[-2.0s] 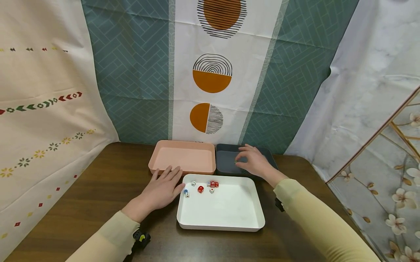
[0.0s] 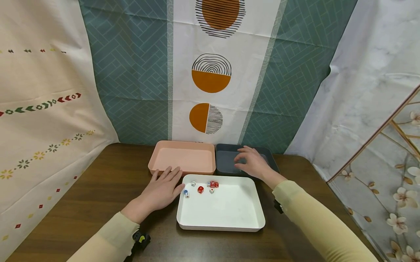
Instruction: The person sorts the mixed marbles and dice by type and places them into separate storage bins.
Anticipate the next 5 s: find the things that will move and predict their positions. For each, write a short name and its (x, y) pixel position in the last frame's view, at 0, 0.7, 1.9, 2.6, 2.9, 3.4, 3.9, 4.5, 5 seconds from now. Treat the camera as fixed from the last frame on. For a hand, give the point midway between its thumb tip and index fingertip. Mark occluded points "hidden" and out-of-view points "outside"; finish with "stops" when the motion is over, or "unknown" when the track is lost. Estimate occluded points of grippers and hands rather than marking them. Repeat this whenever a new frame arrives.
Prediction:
right hand: (233, 165) (216, 167) (193, 181) (186, 189) (184, 190) stops

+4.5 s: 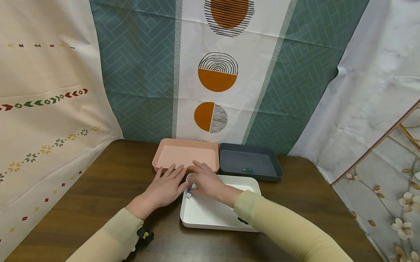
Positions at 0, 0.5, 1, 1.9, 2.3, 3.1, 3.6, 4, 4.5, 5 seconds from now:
blue die: (191, 187) (192, 186) (201, 176) hidden hidden hidden (254, 165) (255, 167) stops

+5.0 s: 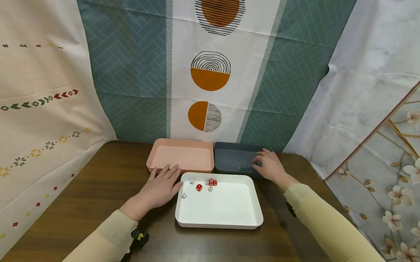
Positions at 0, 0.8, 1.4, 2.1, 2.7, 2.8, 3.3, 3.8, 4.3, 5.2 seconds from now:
right hand: (251, 166) (244, 168) (241, 174) (239, 179) stops

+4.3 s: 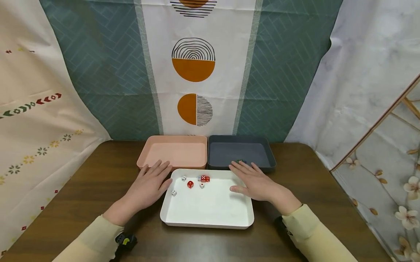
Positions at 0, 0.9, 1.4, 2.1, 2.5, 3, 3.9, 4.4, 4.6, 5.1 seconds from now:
small white die: (174, 193) (174, 193) (174, 193) (175, 193) (175, 193) (177, 193) (179, 192) (180, 181) (181, 176) (184, 167)
left hand: (169, 174) (172, 189) (172, 194) (171, 197) (170, 199) (172, 197) (174, 195) (176, 184) (176, 179) (179, 170)

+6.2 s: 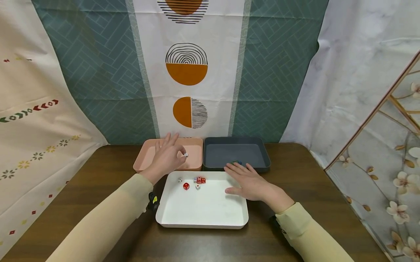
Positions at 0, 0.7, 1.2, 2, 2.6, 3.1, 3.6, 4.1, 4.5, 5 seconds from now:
small white die: (186, 154) (191, 152) (195, 153) (197, 159) stops
left hand: (182, 158) (188, 156) (192, 157) (195, 159) (191, 157) (187, 160) (184, 169) (179, 177) (177, 181) (176, 183)

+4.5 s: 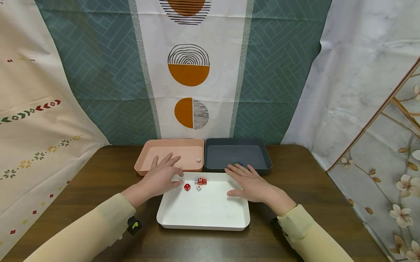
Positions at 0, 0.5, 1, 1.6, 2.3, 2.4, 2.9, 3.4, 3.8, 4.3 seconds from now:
small white die: (181, 181) (181, 181) (181, 182) (181, 183) (180, 171) (181, 168) (183, 160) (185, 155) (185, 151) (185, 151)
left hand: (178, 182) (177, 184) (177, 186) (176, 187) (176, 174) (176, 171) (179, 163) (181, 158) (182, 155) (183, 154)

